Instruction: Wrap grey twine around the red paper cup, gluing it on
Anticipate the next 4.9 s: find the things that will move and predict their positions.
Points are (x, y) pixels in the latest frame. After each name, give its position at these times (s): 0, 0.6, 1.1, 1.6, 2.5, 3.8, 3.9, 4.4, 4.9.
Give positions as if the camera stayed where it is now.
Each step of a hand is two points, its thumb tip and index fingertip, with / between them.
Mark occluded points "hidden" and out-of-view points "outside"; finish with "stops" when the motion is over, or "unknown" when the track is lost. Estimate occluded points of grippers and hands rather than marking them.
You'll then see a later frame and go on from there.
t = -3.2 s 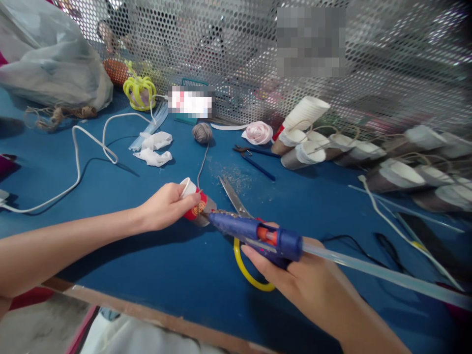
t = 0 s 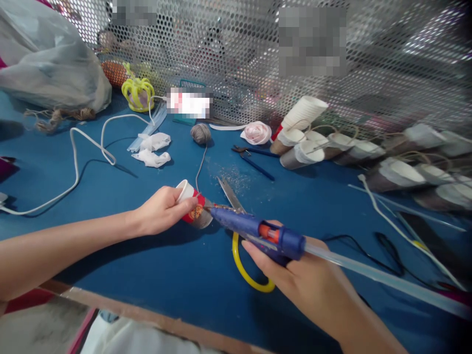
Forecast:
blue hot glue gun: (261, 236) (253, 242) (261, 236) (263, 217) (267, 222) (255, 244) (250, 245) (263, 224) (260, 213)
left hand: (196, 201)/(194, 214) (197, 198)/(196, 214) (197, 201)/(193, 216) (195, 208)/(185, 222) (194, 209)/(189, 223) (198, 197)/(198, 213) (197, 196)/(195, 213) (196, 205)/(181, 221) (195, 207)/(182, 221)
right hand: (250, 242)/(250, 246) (247, 249)/(244, 244) (250, 243)/(258, 257) (247, 232)/(275, 261) (248, 237)/(274, 265) (247, 248)/(242, 246) (244, 249)/(240, 249) (252, 237)/(271, 269) (245, 225)/(252, 238)

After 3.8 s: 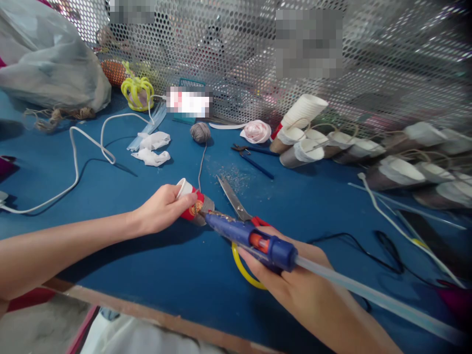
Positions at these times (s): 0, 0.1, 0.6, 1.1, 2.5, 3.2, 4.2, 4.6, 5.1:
blue hot glue gun: (254, 241) (249, 242) (262, 221) (259, 210) (285, 185) stops
grey twine strand: (201, 169) (201, 169) (201, 169) (201, 169) (202, 170) (222, 167) (207, 177) (205, 177) (206, 168)
left hand: (197, 195)/(198, 211) (197, 195)/(195, 211) (195, 203)/(181, 219) (195, 205)/(182, 220) (192, 209)/(178, 222) (197, 197)/(193, 211) (189, 207)/(180, 225) (189, 205)/(179, 222) (186, 201)/(192, 213)
right hand: (246, 246)/(242, 244) (243, 247)/(239, 246) (251, 235)/(271, 267) (244, 223)/(252, 236) (196, 175)/(192, 184) (222, 165)/(223, 173) (206, 180)/(211, 190) (203, 181)/(209, 192) (217, 166)/(207, 180)

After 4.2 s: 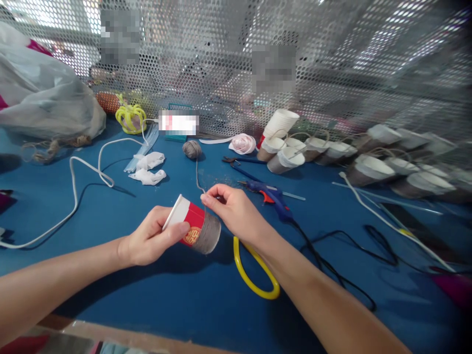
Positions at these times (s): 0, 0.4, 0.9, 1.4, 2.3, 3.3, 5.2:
red paper cup: (194, 225) (194, 224) (192, 212) (188, 217) (188, 216) (187, 217) hidden
blue hot glue gun: (268, 195) (268, 195) (268, 195) (268, 195) (272, 194) (245, 229) (249, 231)
grey twine strand: (202, 192) (200, 193) (200, 184) (191, 181) (191, 181) (190, 182) hidden
left hand: (188, 223)/(181, 242) (188, 221)/(180, 240) (184, 218)/(191, 229) (195, 208)/(191, 217) (189, 207)/(179, 224) (188, 203)/(183, 223) unknown
right hand: (201, 195)/(207, 204) (199, 197)/(205, 206) (210, 182)/(203, 195) (192, 232)/(194, 201) (277, 200)/(282, 202) (239, 247)/(244, 264) (242, 248)/(273, 280)

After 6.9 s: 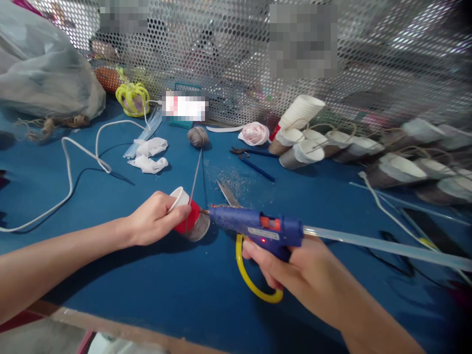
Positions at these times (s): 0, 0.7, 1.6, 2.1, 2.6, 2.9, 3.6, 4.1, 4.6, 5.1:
blue hot glue gun: (259, 229) (259, 222) (260, 238) (255, 219) (259, 242) (251, 256) (256, 224) (255, 210) (286, 186) (294, 198)
left hand: (189, 207)/(180, 229) (189, 209)/(179, 229) (188, 207)/(181, 226) (189, 208)/(178, 228) (189, 204)/(184, 225) (189, 203)/(186, 226) (188, 205)/(178, 227) (188, 205)/(178, 226) (190, 208)/(172, 227) (190, 219)/(173, 235)
right hand: (251, 247)/(280, 287) (249, 241)/(261, 268) (250, 254)/(281, 291) (243, 234)/(248, 252) (248, 258)/(255, 273) (243, 262)/(240, 263) (244, 241)/(268, 272) (242, 223)/(250, 242) (287, 185)/(284, 199) (194, 188)/(196, 206)

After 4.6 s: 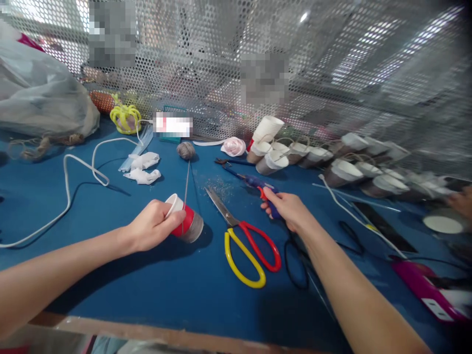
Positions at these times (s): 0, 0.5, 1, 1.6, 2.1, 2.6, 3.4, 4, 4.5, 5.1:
red paper cup: (184, 219) (188, 223) (186, 216) (191, 224) (190, 225) (190, 225) (188, 224) (183, 205) (184, 217) (183, 215)
grey twine strand: (187, 184) (189, 187) (211, 180) (203, 184) (197, 190) (194, 191) (190, 191) (184, 182) stops
left hand: (184, 211)/(169, 229) (185, 220)/(171, 235) (187, 206)/(178, 219) (188, 224)/(173, 240) (185, 230)/(174, 244) (185, 223)/(169, 240) (189, 215)/(183, 228) (184, 201)/(187, 209) (191, 204)/(191, 212) (190, 208)/(183, 222)
right hand: (262, 188)/(262, 200) (187, 193)/(189, 209) (212, 177)/(214, 188) (201, 185)/(205, 198) (194, 194)/(198, 206) (191, 197)/(198, 209) (190, 197)/(198, 210) (193, 205)/(203, 211) (196, 235)/(202, 241) (273, 180)/(266, 187)

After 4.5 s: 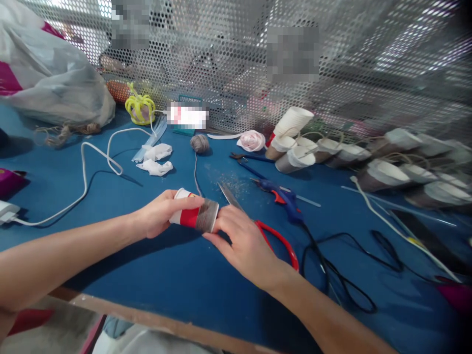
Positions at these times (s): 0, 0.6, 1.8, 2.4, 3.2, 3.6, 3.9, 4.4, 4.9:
blue hot glue gun: (282, 195) (282, 195) (260, 226) (254, 234) (251, 241) (247, 243) (252, 240) (257, 236) (257, 234)
left hand: (204, 199)/(204, 207) (202, 204)/(194, 217) (197, 204)/(185, 219) (199, 205)/(199, 219) (198, 204)/(198, 218) (198, 205)/(196, 219) stops
right hand: (208, 232)/(213, 239) (298, 179)/(288, 186) (246, 240)/(266, 266) (242, 247)/(243, 252) (238, 252)/(243, 256) (238, 256)/(243, 258) (239, 249)/(244, 255) (242, 249)/(244, 252) (244, 247)/(248, 255)

